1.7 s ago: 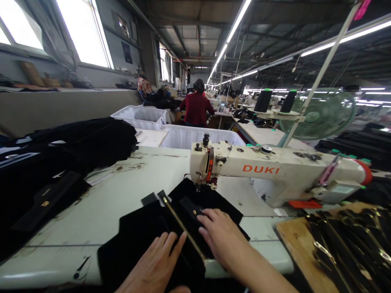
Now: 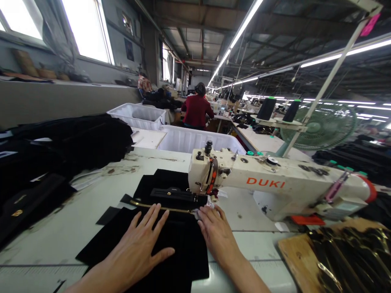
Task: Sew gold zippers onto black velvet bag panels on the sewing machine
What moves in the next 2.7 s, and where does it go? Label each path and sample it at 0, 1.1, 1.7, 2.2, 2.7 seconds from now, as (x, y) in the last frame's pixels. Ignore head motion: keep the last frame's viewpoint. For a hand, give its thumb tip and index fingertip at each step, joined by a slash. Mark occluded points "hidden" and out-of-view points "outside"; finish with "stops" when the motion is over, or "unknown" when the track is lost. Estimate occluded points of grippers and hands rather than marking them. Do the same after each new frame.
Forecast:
black velvet bag panel with gold zipper: (164, 212) (164, 214) (159, 215) (156, 215) (155, 215)
left hand: (171, 246)/(169, 213) (188, 226)/(190, 223) (188, 223)/(189, 221) (182, 218)/(186, 219) (184, 222)/(189, 220)
right hand: (202, 219)/(197, 210) (200, 229)/(199, 226) (191, 258)/(188, 246) (201, 236)/(197, 226) unknown

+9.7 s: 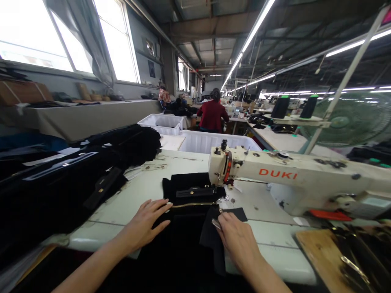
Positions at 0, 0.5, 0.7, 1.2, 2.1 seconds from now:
black velvet bag panel with gold zipper: (189, 208) (217, 222) (223, 228) (227, 239) (204, 209)
small metal thread snips: (216, 224) (226, 199) (228, 209) (228, 213) (229, 220)
left hand: (168, 222)/(173, 206) (204, 228)/(212, 211) (207, 233)/(215, 217) (221, 241)/(217, 211) (197, 221)/(193, 195)
right hand: (220, 225)/(219, 226) (234, 202)/(224, 194) (237, 209)/(227, 198) (238, 205)/(229, 202) (231, 221)/(223, 210)

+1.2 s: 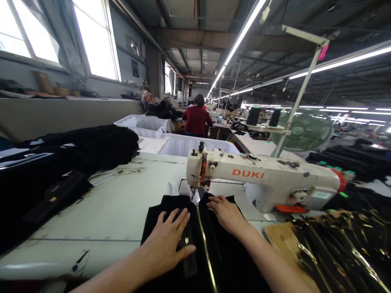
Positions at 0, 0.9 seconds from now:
black velvet bag panel with gold zipper: (203, 240) (181, 212)
left hand: (196, 242)/(194, 212) (173, 226)/(171, 198)
right hand: (215, 205)/(207, 203) (208, 222)/(201, 212)

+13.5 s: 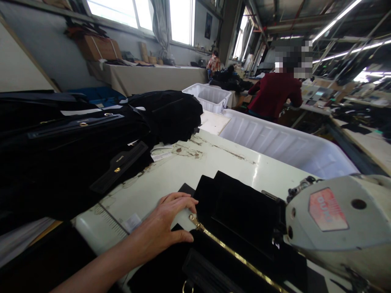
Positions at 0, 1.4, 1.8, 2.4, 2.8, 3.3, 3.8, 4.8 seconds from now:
black velvet bag panel with gold zipper: (232, 254) (233, 254) (234, 255) (248, 271) (237, 258) (238, 257) (240, 261) (237, 258)
left hand: (188, 232)/(194, 218) (189, 236)/(195, 222) (190, 236)/(193, 225) outside/(220, 266) outside outside outside (270, 292)/outside

